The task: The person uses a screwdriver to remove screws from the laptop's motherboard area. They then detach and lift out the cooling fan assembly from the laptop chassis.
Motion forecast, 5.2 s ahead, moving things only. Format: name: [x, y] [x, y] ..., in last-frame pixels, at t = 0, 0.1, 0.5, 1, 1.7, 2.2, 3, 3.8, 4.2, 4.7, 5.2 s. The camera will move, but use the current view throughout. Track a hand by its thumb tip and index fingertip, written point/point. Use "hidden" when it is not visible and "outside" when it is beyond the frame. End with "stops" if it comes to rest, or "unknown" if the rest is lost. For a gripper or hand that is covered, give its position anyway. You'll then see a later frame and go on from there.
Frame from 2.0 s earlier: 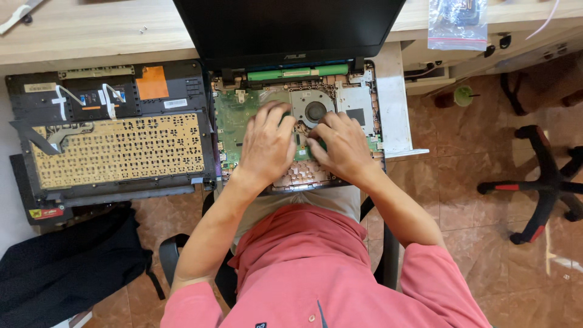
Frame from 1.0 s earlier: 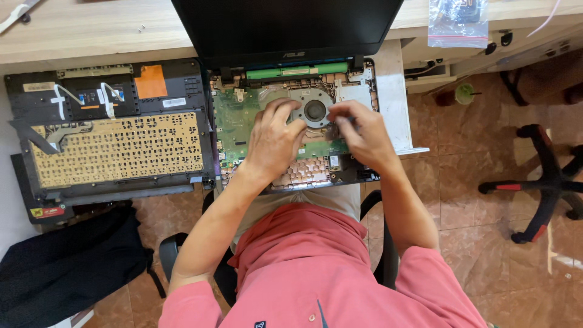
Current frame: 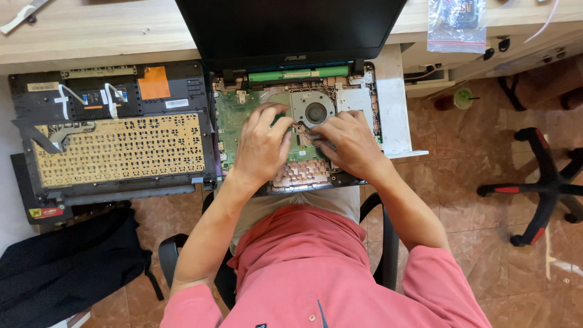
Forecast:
left hand: [288, 133]/[292, 123] [287, 134]/[291, 125] [287, 136]/[291, 125] [288, 137]/[290, 125] [290, 139]/[301, 132] [293, 140]/[297, 128] [297, 123]/[295, 122] [281, 129]/[276, 116] [281, 132]/[278, 119] [280, 134]/[277, 121] [283, 136]/[278, 125]
right hand: [318, 143]/[314, 133] [319, 140]/[320, 137] [314, 132]/[315, 130] [315, 144]/[317, 140] [315, 145]/[314, 140] [310, 132]/[310, 128] [324, 117]/[314, 112] [313, 138]/[297, 121] [305, 145]/[293, 120] [301, 134]/[303, 131] [302, 134]/[303, 130]

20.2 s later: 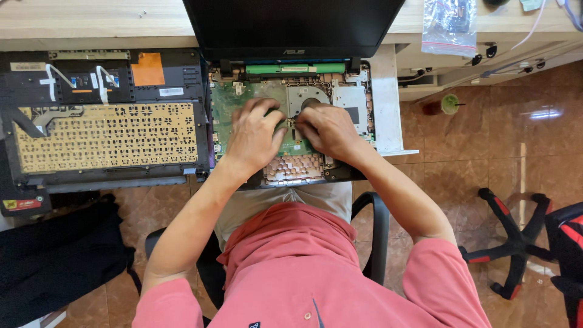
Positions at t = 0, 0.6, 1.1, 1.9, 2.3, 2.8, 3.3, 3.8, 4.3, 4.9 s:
left hand: [284, 130]/[283, 120] [285, 129]/[283, 119] [285, 129]/[282, 119] [286, 126]/[289, 120] [285, 123]/[288, 126] [290, 114]/[291, 116] stops
right hand: [299, 127]/[301, 122] [298, 127]/[297, 127] [298, 125]/[296, 125] [318, 131]/[314, 109] [329, 146]/[328, 135] [308, 144]/[310, 140] [295, 127]/[303, 129] stops

